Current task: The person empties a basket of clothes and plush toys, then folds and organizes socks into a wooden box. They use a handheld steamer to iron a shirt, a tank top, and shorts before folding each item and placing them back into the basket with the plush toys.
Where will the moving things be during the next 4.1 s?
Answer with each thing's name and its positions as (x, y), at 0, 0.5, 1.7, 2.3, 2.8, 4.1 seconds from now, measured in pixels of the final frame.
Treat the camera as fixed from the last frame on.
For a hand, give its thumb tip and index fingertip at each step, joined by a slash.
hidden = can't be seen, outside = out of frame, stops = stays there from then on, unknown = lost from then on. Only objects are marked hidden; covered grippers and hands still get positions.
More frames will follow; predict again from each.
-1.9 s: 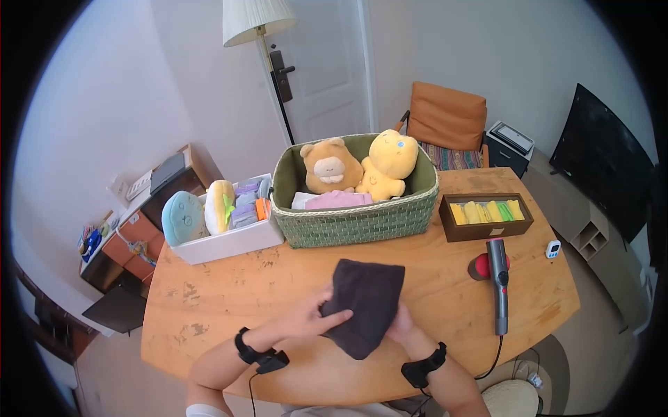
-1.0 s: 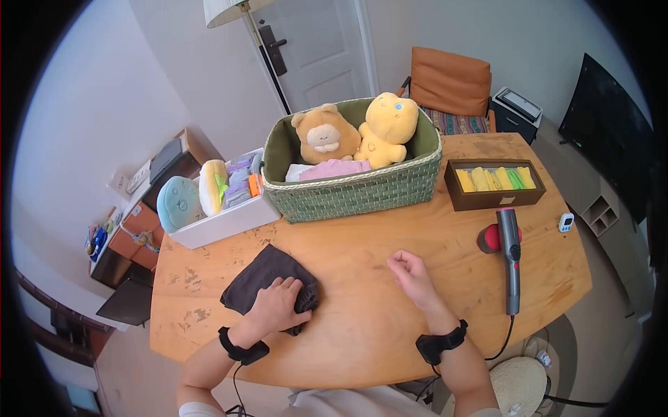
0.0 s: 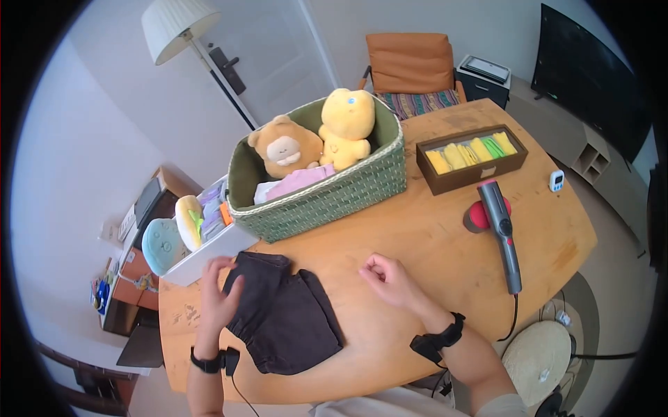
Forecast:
pink garment: (301, 180) (301, 180) (303, 232) (297, 295) (258, 328) (258, 328)
white garment: (264, 192) (264, 192) (264, 192) (264, 192) (264, 192) (333, 248)
green woven basket: (318, 182) (318, 182) (318, 182) (318, 182) (318, 182) (337, 232)
left hand: (240, 280)/(232, 268) (279, 196)/(274, 176) (234, 162)/(263, 185) (233, 310)/(218, 303) (218, 320)/(203, 300) (300, 283)/(310, 245)
right hand: (360, 271)/(365, 275) (363, 286)/(368, 283) (372, 262)/(372, 257) (361, 281)/(366, 271) (363, 297)/(364, 287) (367, 284)/(367, 275)

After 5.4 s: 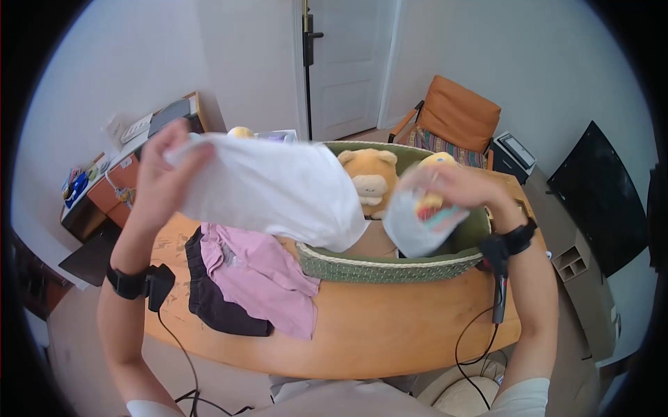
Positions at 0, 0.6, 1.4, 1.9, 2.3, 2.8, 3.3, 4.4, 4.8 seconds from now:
dark shorts: (219, 308) (219, 308) (219, 308) (219, 308) (219, 308) (219, 308) (219, 308) (275, 324) (342, 331)
pink garment: (261, 276) (261, 276) (261, 276) (261, 276) (261, 276) (261, 276) (261, 276) (310, 303) (372, 318)
white garment: (273, 190) (219, 282) (200, 287) (200, 287) (200, 287) (200, 287) (200, 287) (210, 279) (290, 308)
light grey printed garment: (423, 217) (206, 207) (195, 256) (195, 256) (195, 256) (195, 256) (195, 256) (224, 263) (255, 267)
tan and white clothing with blue collar: (371, 242) (365, 241) (360, 239) (325, 135) (260, 256) (197, 205) (256, 258) (296, 254) (368, 257)
green woven basket: (395, 229) (395, 229) (395, 229) (395, 229) (395, 229) (395, 229) (385, 207) (385, 171) (385, 171)
left hand: (216, 158)/(191, 161) (180, 243)/(200, 205) (170, 282)/(161, 249) (188, 302)/(180, 274) (213, 265)/(201, 242) (119, 142)/(141, 156) (208, 291)/(197, 288) (261, 303)/(265, 269) (321, 265)/(316, 239)
right hand: (421, 186)/(412, 186) (218, 211)/(227, 187) (385, 244)/(376, 226) (313, 114)/(319, 137) (223, 202)/(246, 185) (382, 258)/(385, 234) (406, 251)/(414, 236) (339, 320)/(335, 302) (373, 312)/(376, 295)

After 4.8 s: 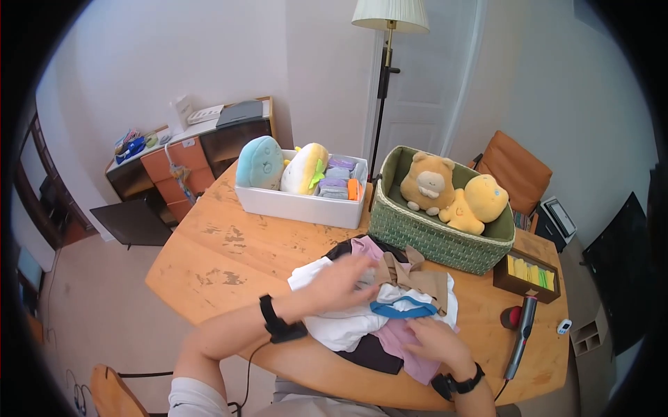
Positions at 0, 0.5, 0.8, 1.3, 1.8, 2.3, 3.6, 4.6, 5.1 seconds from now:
light grey printed garment: (308, 280) (347, 297) stops
white storage box with socks: (303, 196) (301, 199) (295, 210) stops
white and yellow sandwich plush: (305, 170) (305, 170) (305, 170) (315, 179) (299, 182) (326, 284) (299, 285) stops
blue and white round plush: (260, 164) (260, 164) (260, 164) (260, 164) (260, 164) (260, 164) (298, 173) (402, 267) (402, 267)
yellow plush toy: (476, 204) (476, 204) (476, 204) (476, 204) (476, 204) (476, 204) (498, 190) (461, 298) (461, 298)
left hand: (372, 289)/(374, 265) (314, 213)/(298, 201) (298, 224)/(284, 219) (307, 203)/(299, 188) (300, 181)/(286, 161) (287, 316)/(310, 287) (282, 181)/(280, 157) (312, 333)/(316, 288) (302, 332)/(313, 287)
right hand: (403, 343)/(410, 328) (421, 368)/(428, 355) (417, 371)/(424, 363) (417, 366)/(424, 364) (419, 365)/(425, 364) (439, 357)/(448, 349) (491, 226)/(509, 217) (481, 209)/(488, 190) (432, 192)/(441, 178)

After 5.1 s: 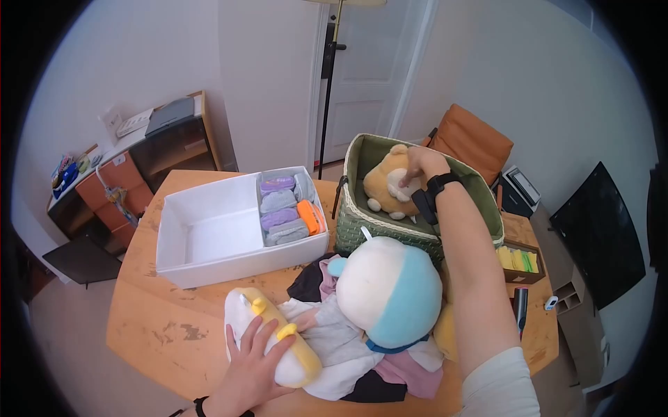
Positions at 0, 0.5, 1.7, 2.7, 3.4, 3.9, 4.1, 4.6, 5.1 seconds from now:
green woven basket: (415, 203) (415, 203) (415, 203) (415, 203) (393, 201) (384, 202) stops
white storage box with socks: (242, 226) (242, 226) (242, 228) (226, 189) (216, 192) stops
white and yellow sandwich plush: (271, 337) (275, 330) (211, 324) (211, 324) (211, 324) (211, 324) (196, 319) (198, 285) (198, 285)
brown bear plush: (392, 182) (384, 196) (297, 312) stops
left hand: (291, 389)/(290, 341) (299, 374)/(295, 323) (245, 293)/(229, 258) (208, 209)/(198, 200) (344, 220)/(337, 208) (253, 347)/(242, 315) (224, 356)/(205, 325) (292, 356)/(289, 339) (267, 354)/(270, 348)
right hand: (405, 188)/(412, 169) (395, 212)/(386, 206) (434, 401)/(442, 395) (446, 387)/(452, 392) (457, 239)/(466, 224) (469, 379)/(474, 348) (456, 394)/(469, 367) (508, 349)/(530, 330) (515, 353)/(530, 337)

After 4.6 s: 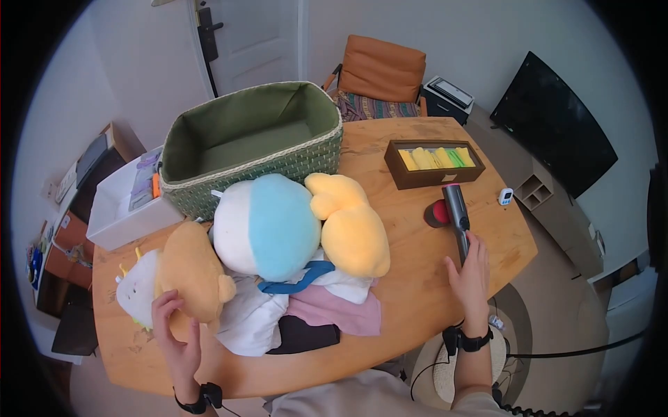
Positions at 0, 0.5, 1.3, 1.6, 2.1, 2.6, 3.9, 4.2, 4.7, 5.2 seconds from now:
green woven basket: (250, 148) (250, 148) (250, 148) (234, 147) stops
grey and red handheld steamer: (457, 220) (465, 222) (486, 227) stops
wooden box with glass lid: (434, 163) (434, 163) (434, 163) (434, 163) (438, 163) (427, 167) (401, 221) (409, 222) (410, 224) (415, 228)
left hand: (191, 317)/(177, 300) (168, 320)/(177, 315) (161, 217)/(157, 189) (195, 210)/(185, 174) (200, 240)/(195, 199) (401, 304)/(407, 276) (433, 284)/(411, 244) (424, 291)/(408, 247) (424, 288)/(410, 246) (430, 275)/(409, 234)
right hand: (451, 259)/(472, 231) (472, 261)/(484, 239) (350, 178)/(356, 137) (286, 153)/(303, 123) (390, 160)/(406, 139) (391, 198)/(396, 167) (434, 219)/(424, 222) (440, 225)/(432, 238) (436, 235)/(429, 248) (452, 215)/(450, 230)

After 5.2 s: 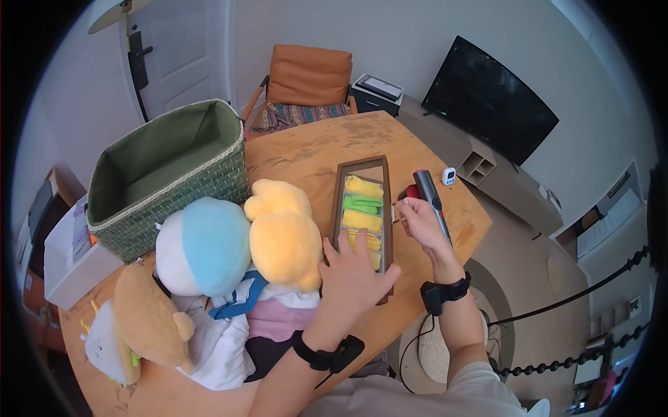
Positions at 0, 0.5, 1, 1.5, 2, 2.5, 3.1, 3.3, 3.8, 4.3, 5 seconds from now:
wooden box with glass lid: (362, 224) (369, 234) (369, 230) (372, 227) (354, 188) (352, 185) (348, 180) stops
yellow cloth with black lettering: hidden (365, 277) (365, 277) (365, 277) (365, 277) (365, 277) (331, 187) (330, 189) (330, 191) (367, 188) (349, 285)
left hand: (388, 268)/(357, 231) (342, 229)/(340, 198) (335, 225)/(322, 200) (312, 241)/(311, 230) (319, 235)/(306, 216) (308, 187)/(296, 163) (312, 204)/(301, 184) (311, 208)/(301, 186) (312, 210)/(300, 184) (353, 215)/(362, 193) (325, 299)/(319, 296)
right hand: (397, 203)/(399, 218) (366, 185)/(364, 179) (369, 279)/(375, 237) (360, 294)/(364, 257) (312, 229)/(331, 200) (362, 208)/(368, 194) (388, 191)/(397, 185) (409, 185)/(420, 184) (408, 185)/(414, 184) (355, 226)/(351, 193) (375, 262)/(366, 252)

